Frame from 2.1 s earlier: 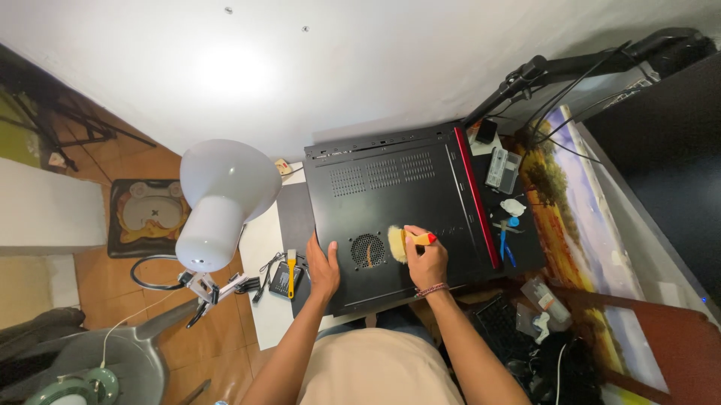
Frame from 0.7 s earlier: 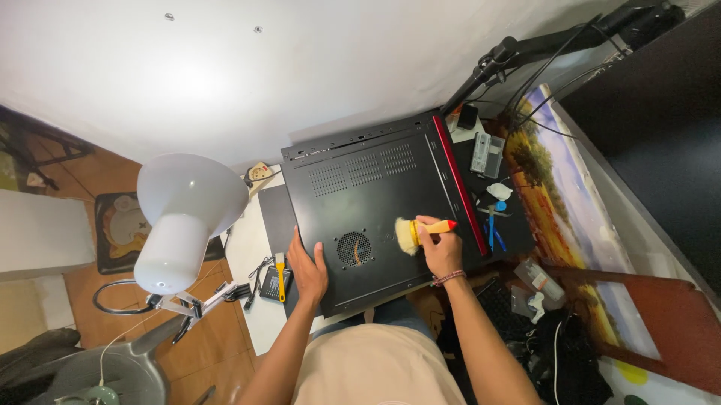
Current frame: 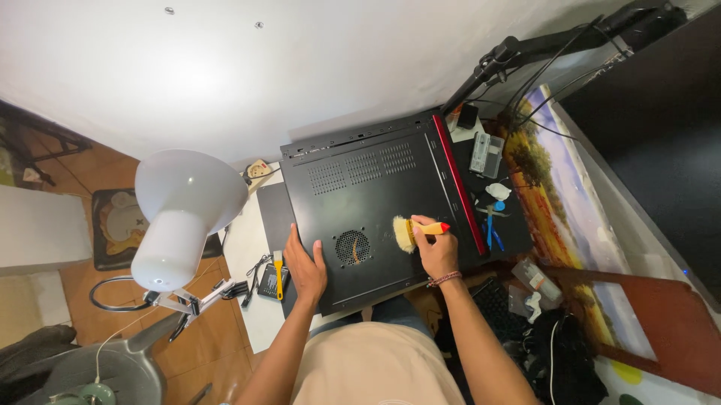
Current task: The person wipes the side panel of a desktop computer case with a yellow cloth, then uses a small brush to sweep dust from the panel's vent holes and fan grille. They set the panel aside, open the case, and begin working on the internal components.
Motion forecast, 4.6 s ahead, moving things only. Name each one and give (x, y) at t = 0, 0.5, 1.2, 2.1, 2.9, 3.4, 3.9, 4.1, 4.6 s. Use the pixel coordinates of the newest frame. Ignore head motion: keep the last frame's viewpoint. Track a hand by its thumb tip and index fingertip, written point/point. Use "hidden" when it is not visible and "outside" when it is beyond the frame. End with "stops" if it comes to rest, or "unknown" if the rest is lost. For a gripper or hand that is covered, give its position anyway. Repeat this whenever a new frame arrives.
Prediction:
wide paintbrush with red-tipped wooden handle: (417, 232) (442, 225) (463, 222) (513, 195) (510, 197) (491, 140) (480, 122) (475, 115) (478, 109)
left hand: (318, 243)/(292, 225) (373, 258)/(363, 224) (377, 261)/(367, 227) (466, 237)/(453, 193) (481, 229)/(466, 190) (484, 226)/(465, 188) stops
right hand: (416, 227)/(416, 217) (443, 220)/(445, 212) (462, 217)/(465, 212) (510, 191)/(507, 182) (509, 193)/(502, 188) (494, 141)/(484, 138) (479, 122)/(474, 119) (472, 114)/(468, 110) (476, 104)/(472, 101)

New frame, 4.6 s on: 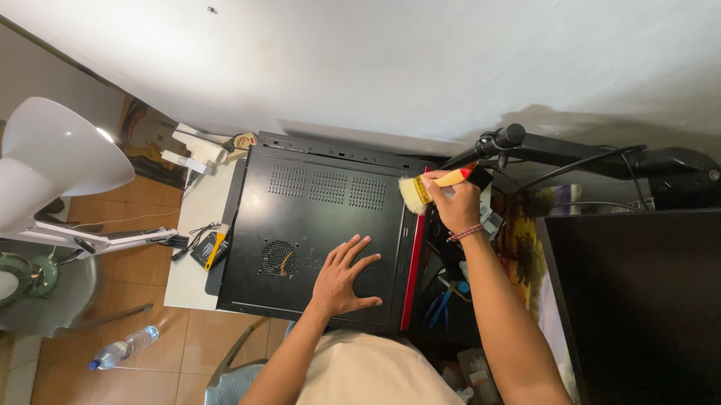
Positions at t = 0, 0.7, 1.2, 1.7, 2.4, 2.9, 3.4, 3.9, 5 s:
wide paintbrush with red-tipped wooden handle: (429, 187) (421, 195) (414, 232) (392, 301) (295, 296) (292, 270) (265, 185) (327, 190) (272, 168)
left hand: (379, 302)/(379, 256) (378, 302)/(377, 256) (376, 300)/(375, 254) (360, 301)/(367, 256) (273, 280)/(289, 251) (247, 241)/(230, 197) (256, 258)/(242, 198) stops
right hand: (428, 181)/(428, 175) (419, 187)/(421, 183) (414, 225)/(416, 223) (388, 292)/(394, 289) (289, 300)/(295, 293) (289, 262)/(298, 255) (270, 185)/(272, 177) (332, 185)/(335, 183) (275, 164)/(278, 159)

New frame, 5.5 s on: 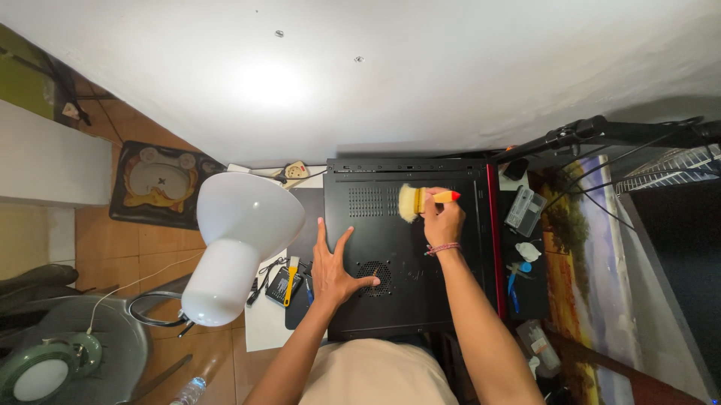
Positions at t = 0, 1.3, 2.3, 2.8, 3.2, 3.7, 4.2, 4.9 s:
wide paintbrush with red-tipped wooden handle: (424, 200) (419, 197) (374, 193) (461, 189) (365, 180) (442, 182) (435, 181) (496, 185)
right hand: (427, 194)/(428, 192) (424, 194)/(423, 188) (380, 187)/(378, 183) (466, 182)/(468, 180) (371, 172)/(369, 171) (450, 176)/(450, 176) (443, 175)/(441, 173) (505, 183)/(505, 181)

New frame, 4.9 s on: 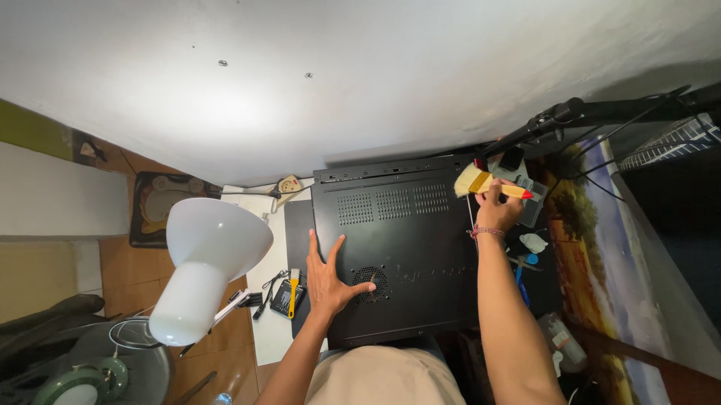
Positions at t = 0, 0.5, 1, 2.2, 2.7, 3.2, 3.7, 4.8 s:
wide paintbrush with red-tipped wooden handle: (487, 183) (396, 187) (337, 216) (341, 237) (339, 220) (336, 203) (343, 292) (388, 270)
left hand: (374, 290)/(341, 236) (366, 273)/(321, 234) (321, 261)/(316, 242) (318, 265)/(320, 241) (321, 265)/(319, 240) (320, 270)/(317, 247) (311, 267)/(319, 257) (321, 284)/(319, 268)
right hand: (495, 180)/(496, 179) (399, 184)/(400, 178) (339, 210)/(338, 207) (341, 232)/(340, 233) (337, 211)/(339, 211) (337, 198)/(337, 195) (344, 282)/(344, 281) (388, 271)/(389, 267)

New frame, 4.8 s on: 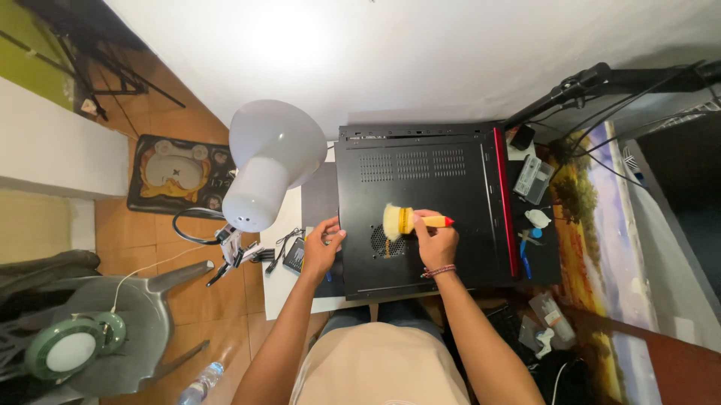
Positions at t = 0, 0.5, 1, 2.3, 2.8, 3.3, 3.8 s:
wide paintbrush with red-tipped wooden handle: (411, 220) (463, 218) (525, 222) (518, 219) stops
left hand: (343, 233)/(340, 219) (345, 227)/(334, 207) (390, 233)/(388, 211) (477, 227)/(472, 214) (360, 209)/(341, 203) (360, 193)/(355, 197) (352, 184)/(353, 191)
right hand: (413, 219)/(413, 216) (474, 213)/(476, 212) (539, 219)/(540, 215) (524, 215)/(529, 202) (492, 212)/(500, 185) (484, 201)/(496, 179) (507, 217)/(512, 208)

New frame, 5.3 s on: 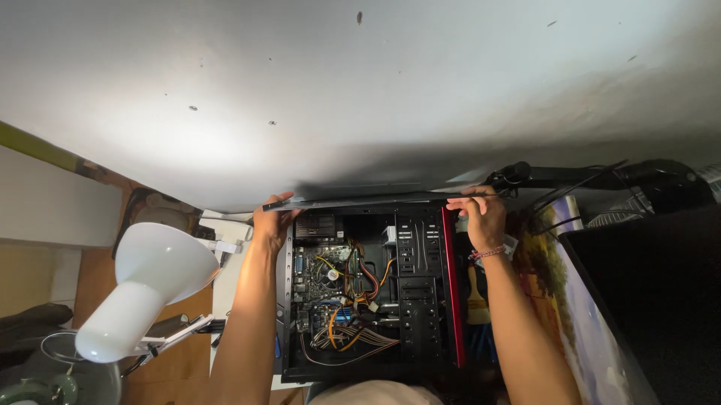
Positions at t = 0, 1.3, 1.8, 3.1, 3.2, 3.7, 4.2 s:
black vented case side panel: (372, 201) (374, 183) (370, 180) (366, 190) stops
left hand: (281, 196)/(292, 193) (275, 193)/(282, 201) (280, 185)/(278, 187) (298, 292)/(285, 268) (295, 298)/(283, 271) (288, 310)/(280, 278) (289, 314)/(279, 285)
right hand: (472, 198)/(465, 194) (429, 174)/(442, 183) (438, 175)/(456, 177) (447, 282)/(463, 261) (446, 291)/(464, 265) (441, 306)/(458, 269) (440, 305)/(457, 264)

